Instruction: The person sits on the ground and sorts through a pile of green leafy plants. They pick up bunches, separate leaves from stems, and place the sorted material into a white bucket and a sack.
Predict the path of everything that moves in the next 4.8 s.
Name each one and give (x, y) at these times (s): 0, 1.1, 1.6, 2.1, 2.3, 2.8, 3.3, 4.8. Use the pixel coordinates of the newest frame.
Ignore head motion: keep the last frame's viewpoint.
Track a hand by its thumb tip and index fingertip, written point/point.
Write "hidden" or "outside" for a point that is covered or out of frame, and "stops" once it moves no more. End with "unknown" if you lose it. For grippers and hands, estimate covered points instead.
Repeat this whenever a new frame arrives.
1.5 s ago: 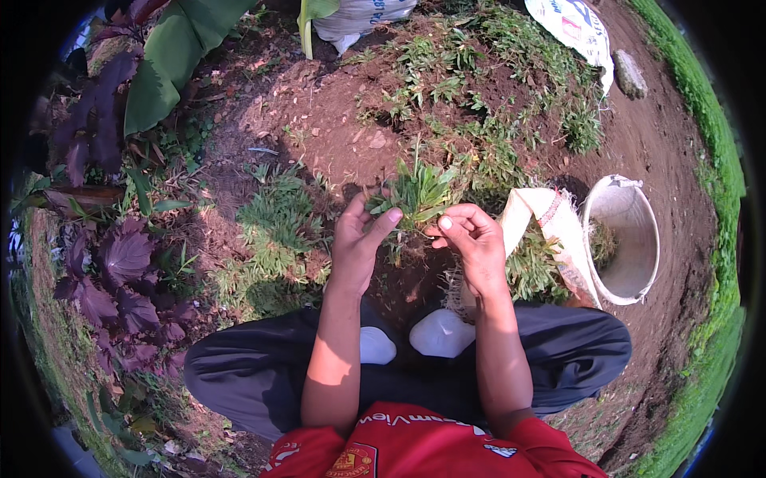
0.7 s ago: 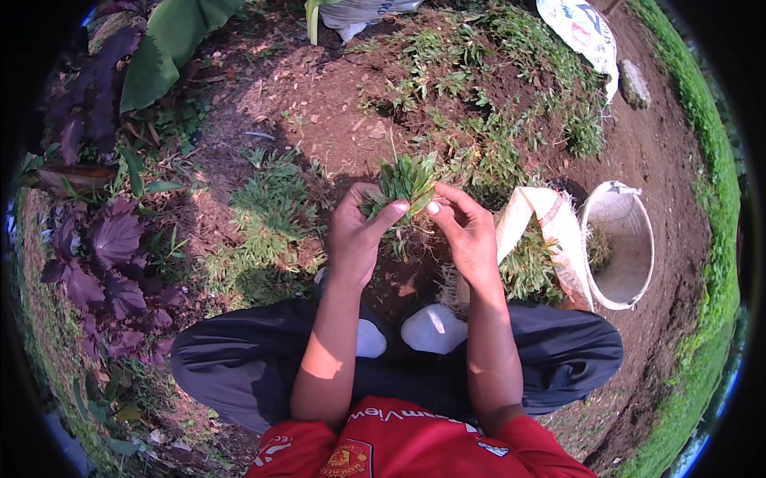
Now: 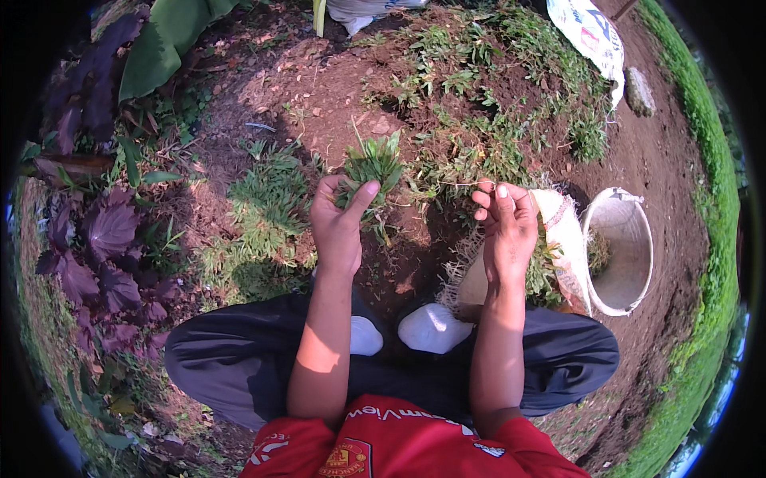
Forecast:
green leafy plant clump: (372, 173) (370, 190) (356, 193) (349, 182) (351, 183) (585, 198) (542, 195) (446, 202)
long thin weed stem: hidden (436, 217) (447, 222) (514, 205) (619, 191) hidden hidden hidden
left hand: (372, 185)/(354, 178) (378, 187)/(340, 171) (355, 186)/(337, 177) (330, 186)/(317, 190) (328, 180)/(316, 187) (580, 176)/(568, 160) (543, 204)/(543, 176) (438, 234)/(429, 202)
right hand: (503, 187)/(497, 183) (458, 226)/(460, 212) (489, 225)/(499, 224) (581, 207)/(589, 207) (650, 194)/(654, 189) (658, 244)/(664, 240) (589, 224)/(590, 205) (475, 216)/(474, 217)

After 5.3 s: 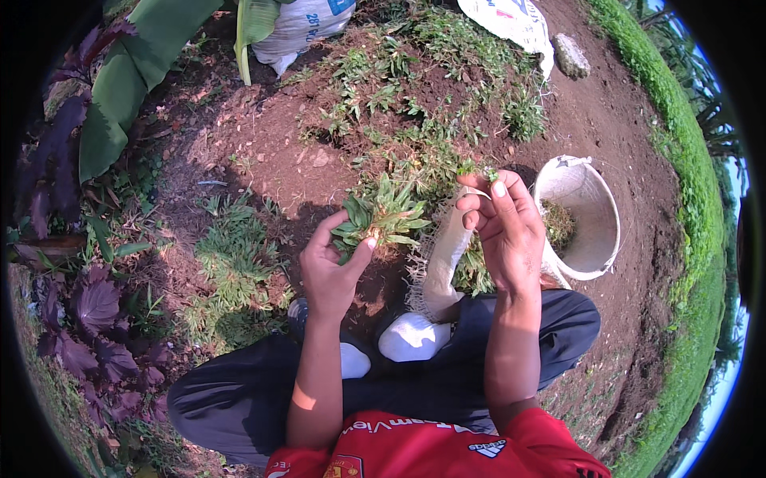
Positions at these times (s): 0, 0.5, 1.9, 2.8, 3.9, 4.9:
green leafy plant clump: (381, 219) (411, 226) (415, 234) (433, 208) (416, 249) (400, 228)
small green weed sprig: (481, 177) (562, 212) hidden hidden hidden hidden
left hand: (370, 242)/(354, 212) (402, 250)/(386, 219) (407, 253)/(393, 219) (416, 234)/(397, 200) (396, 262)/(398, 255) (398, 236)/(392, 230)
right hand: (501, 183)/(490, 179) (567, 209)/(571, 206) (435, 244)/(450, 218) (563, 201)/(559, 198) (450, 266)/(458, 255) (418, 237)/(421, 224)

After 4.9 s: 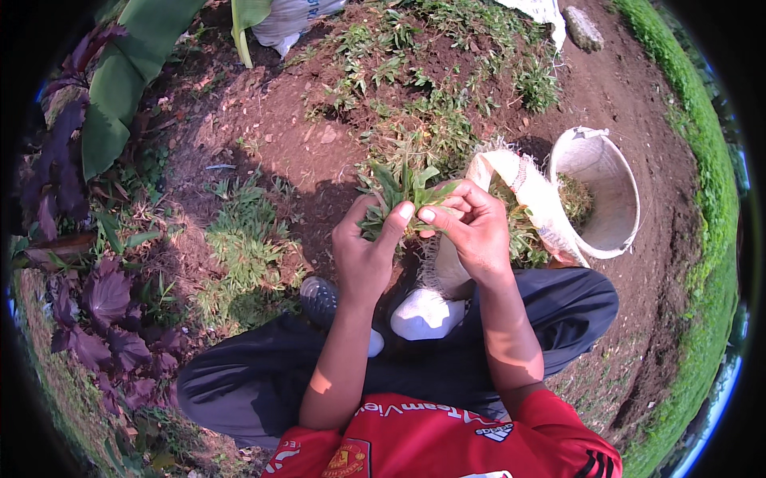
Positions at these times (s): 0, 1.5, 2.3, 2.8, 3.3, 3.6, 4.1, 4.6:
green leafy plant clump: (407, 201) (392, 221) (401, 206) (402, 206) (405, 206) (404, 206) (398, 209) (452, 208)
left hand: (405, 209)/(400, 203) (383, 225)/(379, 200) (405, 214)/(399, 197) (399, 213)/(393, 195) (407, 215)/(398, 207) (404, 214)/(391, 207) (392, 204)/(392, 192) (452, 211)/(451, 199)
right hand: (426, 210)/(430, 196) (420, 236)/(424, 183) (421, 228)/(431, 194) (437, 214)/(443, 185) (445, 218)/(453, 208) (474, 206)/(474, 202) (517, 185)/(522, 184) (593, 193)/(593, 186)

